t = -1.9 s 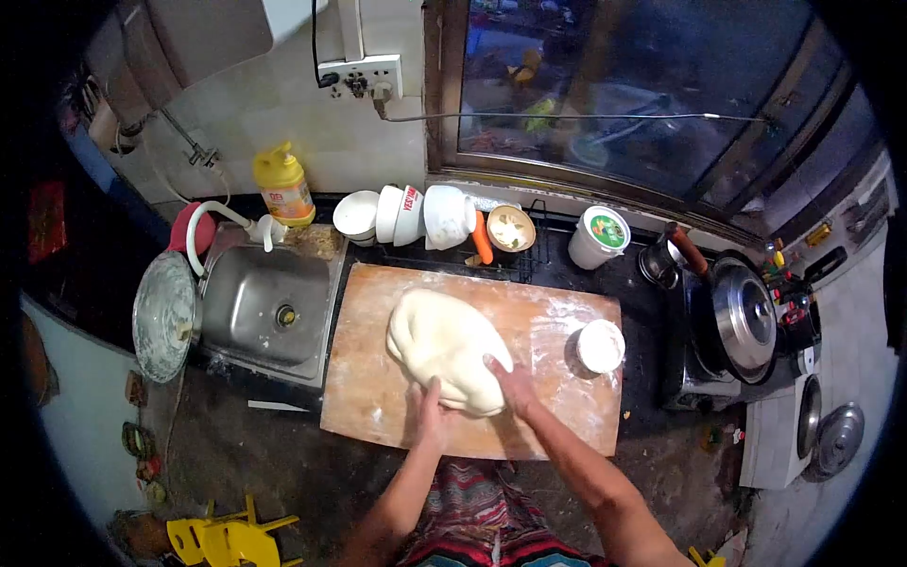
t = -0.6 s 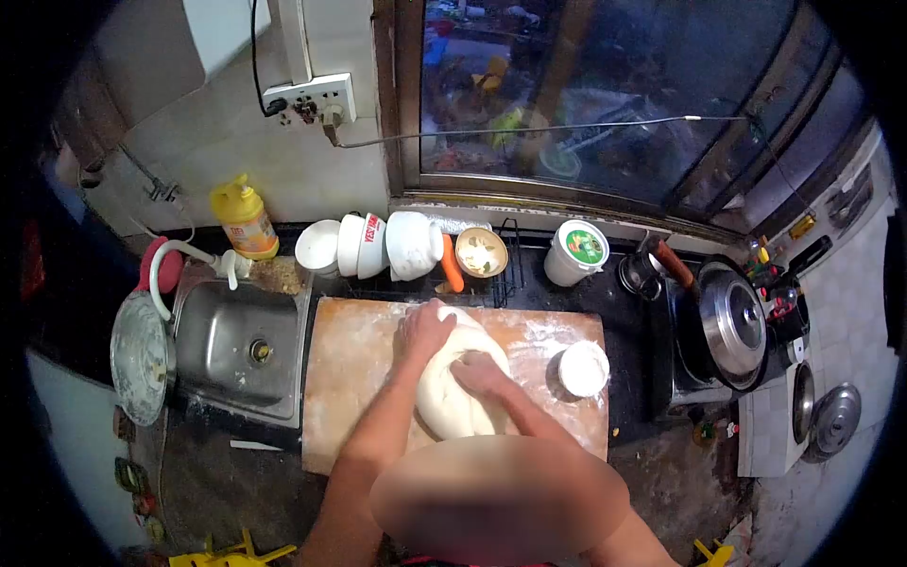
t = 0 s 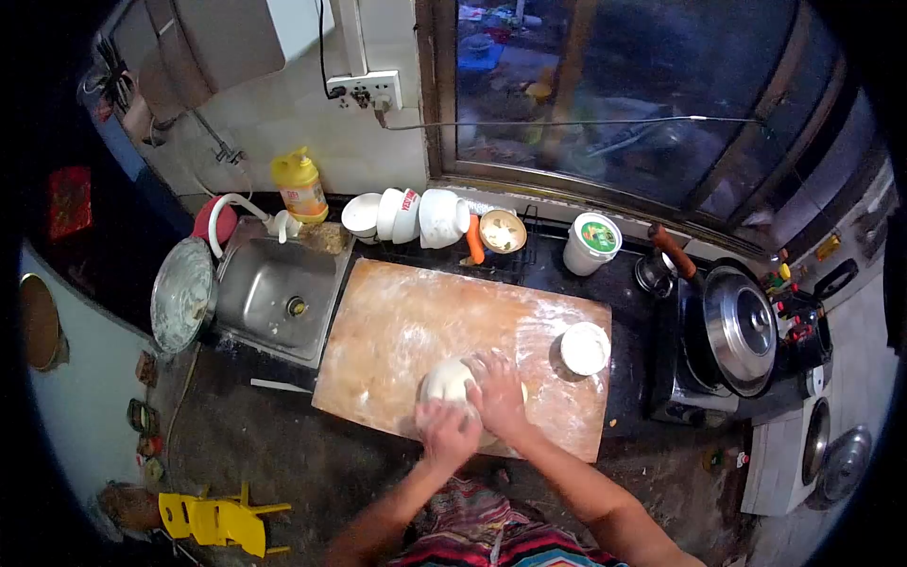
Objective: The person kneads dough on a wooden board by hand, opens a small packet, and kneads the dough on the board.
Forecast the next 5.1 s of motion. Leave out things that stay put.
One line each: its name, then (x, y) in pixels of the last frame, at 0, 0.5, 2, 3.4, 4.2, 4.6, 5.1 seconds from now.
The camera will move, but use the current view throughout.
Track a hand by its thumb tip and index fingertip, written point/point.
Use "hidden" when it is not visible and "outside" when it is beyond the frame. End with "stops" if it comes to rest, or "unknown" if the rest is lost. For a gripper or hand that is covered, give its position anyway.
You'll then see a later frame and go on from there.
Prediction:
large lump of white dough: (468, 400) (462, 339) (491, 319) (459, 337) (445, 342) (437, 343) (438, 333)
left hand: (474, 419)/(465, 415) (452, 322)/(439, 308) (496, 286)/(489, 280) (449, 308)/(441, 299) (440, 310)/(438, 304) (442, 311)/(439, 308) (431, 315)/(427, 307)
right hand: (471, 384)/(479, 359) (462, 321)/(466, 301) (511, 299)/(516, 287) (502, 295)/(486, 306) (473, 339)/(469, 328) (465, 306)/(460, 310) (294, 280)/(292, 273)

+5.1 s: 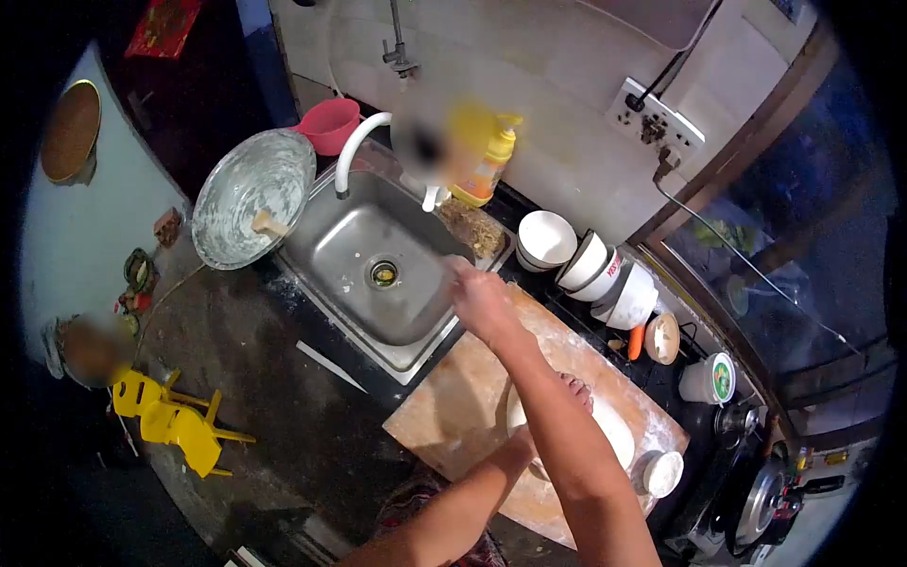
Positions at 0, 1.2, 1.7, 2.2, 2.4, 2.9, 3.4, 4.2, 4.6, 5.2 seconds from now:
large lump of white dough: (584, 428) (603, 484) (600, 460) (597, 462) (594, 489) (572, 508) (555, 509) (586, 451) (592, 417) (583, 481)
left hand: (587, 407)/(583, 393) (621, 504)/(617, 478) (615, 402)/(599, 396) (623, 425)/(631, 403) (570, 519)/(582, 510) (576, 538)/(587, 518) (559, 545)/(572, 527) (597, 445)/(600, 416) (617, 369)/(604, 366) (582, 503)/(593, 481)
right hand: (454, 294)/(453, 280) (600, 503)/(606, 490) (586, 439)/(609, 417) (657, 454)/(660, 443) (664, 477)/(674, 465) (662, 465)/(665, 456) (608, 481)/(603, 469) (601, 448)/(614, 430) (628, 387)/(626, 390) (576, 501)/(588, 477)

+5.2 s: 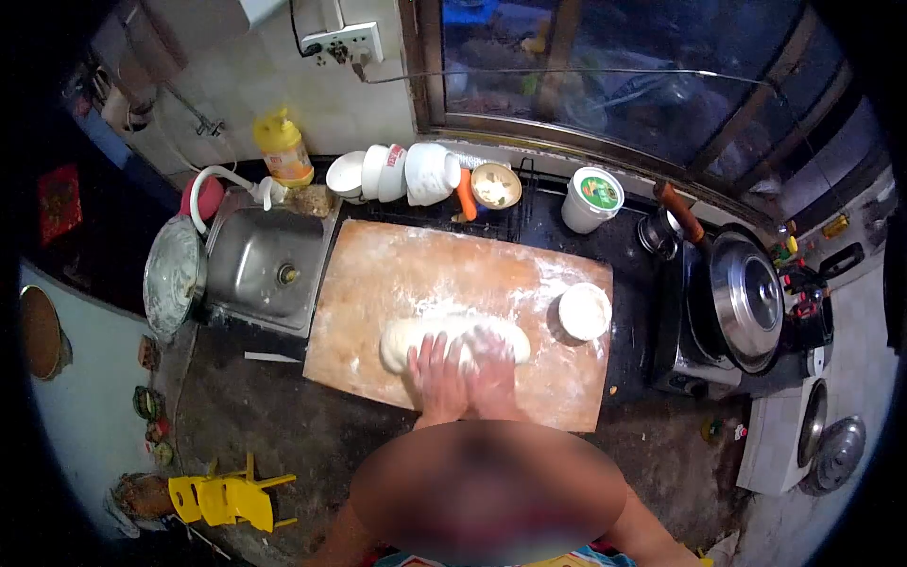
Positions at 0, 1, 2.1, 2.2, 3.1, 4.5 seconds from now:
large lump of white dough: (455, 346) (445, 314) (448, 276) (447, 281) (417, 316) (463, 289)
left hand: (466, 368)/(458, 341) (462, 252)/(451, 258) (457, 229)/(452, 235) (458, 243)/(452, 247) (421, 319)/(417, 308) (462, 249)/(451, 234)
right hand: (462, 369)/(466, 342) (461, 331)/(460, 306) (472, 239)/(478, 243) (471, 256)/(477, 254) (455, 327)/(476, 290) (449, 293)/(461, 299)

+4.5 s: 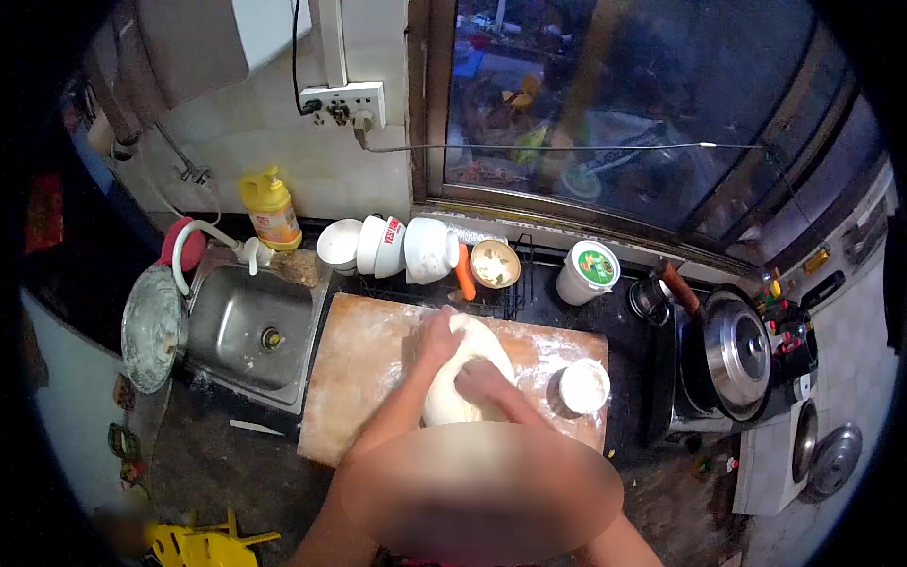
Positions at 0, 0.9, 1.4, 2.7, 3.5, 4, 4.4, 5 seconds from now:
large lump of white dough: (465, 371) (477, 419) (464, 361) (462, 366) (468, 415) (460, 352) (468, 408) (462, 415)
left hand: (464, 332)/(451, 315) (486, 412)/(472, 388) (460, 312)/(451, 313) (460, 319)/(452, 323) (474, 442)/(467, 425) (456, 319)/(448, 305) (473, 376)/(456, 376) (460, 412)/(449, 387)
right hand: (452, 377)/(463, 380) (478, 410)/(481, 382) (466, 310)/(471, 312) (641, 433)/(643, 399) (480, 430)/(482, 402) (461, 312)/(471, 314) (480, 445)/(482, 427) (494, 411)/(499, 385)

